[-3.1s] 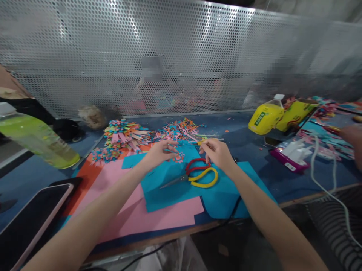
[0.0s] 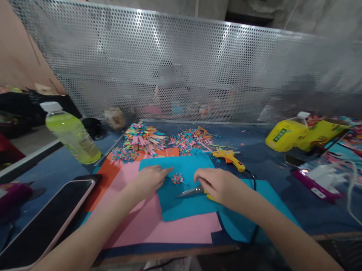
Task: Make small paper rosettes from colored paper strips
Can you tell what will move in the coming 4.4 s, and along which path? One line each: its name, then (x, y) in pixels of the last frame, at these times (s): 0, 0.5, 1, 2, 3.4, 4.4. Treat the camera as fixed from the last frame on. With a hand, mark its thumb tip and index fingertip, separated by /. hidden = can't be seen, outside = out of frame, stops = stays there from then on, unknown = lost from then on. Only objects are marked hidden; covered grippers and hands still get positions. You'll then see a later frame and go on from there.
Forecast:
small pink and blue paper rosette: (178, 178) (178, 179) (178, 178) (180, 167) (190, 180) (188, 174)
left hand: (163, 178)/(173, 170) (178, 173)/(178, 165) (179, 179)/(176, 172) (178, 168)/(173, 157) (185, 174)/(187, 168) (186, 175)/(183, 167)
right hand: (204, 182)/(197, 185) (183, 182)/(185, 185) (199, 167)/(205, 171) (195, 179)/(195, 184) (202, 192)/(191, 189) (193, 182)/(195, 173)

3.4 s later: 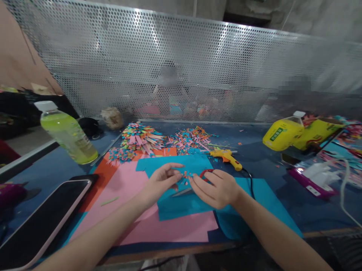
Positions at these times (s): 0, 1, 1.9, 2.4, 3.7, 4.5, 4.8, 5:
left hand: (182, 173)/(184, 167) (183, 174)/(180, 166) (185, 179)/(184, 171) (184, 177)/(183, 170) (187, 182)/(186, 174) (188, 182)/(186, 174) (189, 184)/(185, 175) (187, 183)/(184, 172)
right hand: (198, 191)/(187, 187) (189, 181)/(192, 172) (193, 179)/(192, 176) (189, 182)/(192, 177) (191, 178)/(194, 182) (191, 177)/(193, 178) (191, 179)/(193, 179) (189, 182)/(191, 180)

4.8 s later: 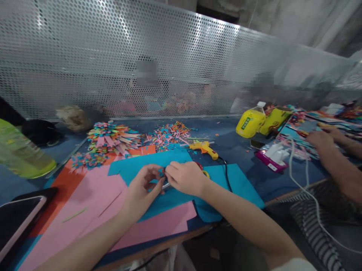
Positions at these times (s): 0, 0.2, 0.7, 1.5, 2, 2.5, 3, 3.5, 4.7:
small pink and blue paper rosette: (163, 174) (162, 173) (162, 173) (164, 174) (165, 175) (164, 174) (167, 177) (168, 175) (182, 148)
left hand: (165, 180)/(161, 171) (163, 179)/(160, 168) (162, 177)/(158, 168) (164, 175)/(162, 168) (164, 177)/(162, 168) (161, 174)/(161, 167) (162, 180)/(167, 165) (161, 181)/(167, 164) (132, 162)/(130, 150)
right hand: (167, 175)/(170, 174) (166, 177)/(169, 176) (168, 176)/(169, 175) (166, 172)/(169, 176) (166, 172)/(170, 179) (170, 164)/(172, 170) (169, 170)/(173, 178) (168, 168)/(173, 177) (188, 143)/(193, 152)

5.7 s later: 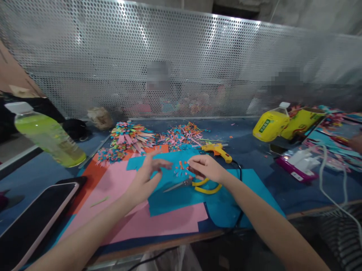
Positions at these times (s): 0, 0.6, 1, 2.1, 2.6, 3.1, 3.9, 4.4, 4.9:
small pink and blue paper rosette: (182, 169) (174, 169) (170, 165) (166, 163) (166, 161) (165, 160) (175, 168) stops
yellow hot glue gun: (217, 150) (214, 148) (218, 147) (191, 144) (191, 144) (211, 149) stops
left hand: (163, 173)/(166, 154) (173, 170)/(169, 179) (169, 169)/(167, 175) (163, 164)/(165, 171) (163, 163)/(163, 171) (164, 162)/(163, 168) (171, 168)/(171, 175) stops
right hand: (189, 161)/(192, 171) (205, 150)/(211, 148) (217, 148)/(227, 146) (200, 155)/(199, 144) (201, 155)/(198, 146) (210, 151)/(217, 147) (183, 171)/(181, 172) stops

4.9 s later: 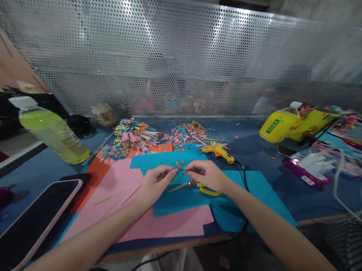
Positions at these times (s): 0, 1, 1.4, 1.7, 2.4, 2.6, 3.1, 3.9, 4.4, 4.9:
small pink and blue paper rosette: (181, 168) (182, 168) (181, 166) (181, 167) (182, 167) (182, 167) (182, 168) (182, 168) (183, 167) (194, 159)
left hand: (177, 170)/(177, 177) (178, 172)/(179, 177) (178, 170)/(178, 177) (179, 172)/(177, 179) (180, 172)/(178, 180) (180, 172)/(178, 180) (178, 170)/(176, 180) (177, 170)/(176, 180) (170, 164)/(174, 165) (160, 161)/(164, 167)
right hand: (187, 174)/(185, 175) (184, 172)/(188, 178) (185, 172)/(186, 175) (187, 171)/(188, 176) (187, 172)/(188, 176) (187, 172)/(188, 176) (187, 172)/(188, 174) (188, 171)/(188, 172) (190, 171)/(192, 172) (197, 161)/(198, 163)

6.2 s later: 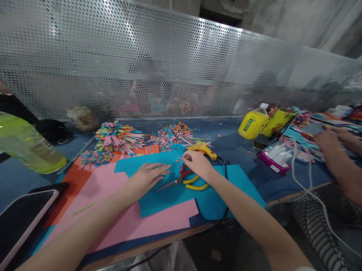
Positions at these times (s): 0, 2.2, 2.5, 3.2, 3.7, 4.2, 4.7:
left hand: (163, 177)/(172, 168) (155, 172)/(159, 157) unknown
right hand: (182, 159)/(182, 160) (177, 169)/(174, 167) (178, 168)/(175, 166) (178, 167)/(176, 164) (173, 175)/(167, 173) (177, 176)/(173, 178) (176, 177)/(175, 181)

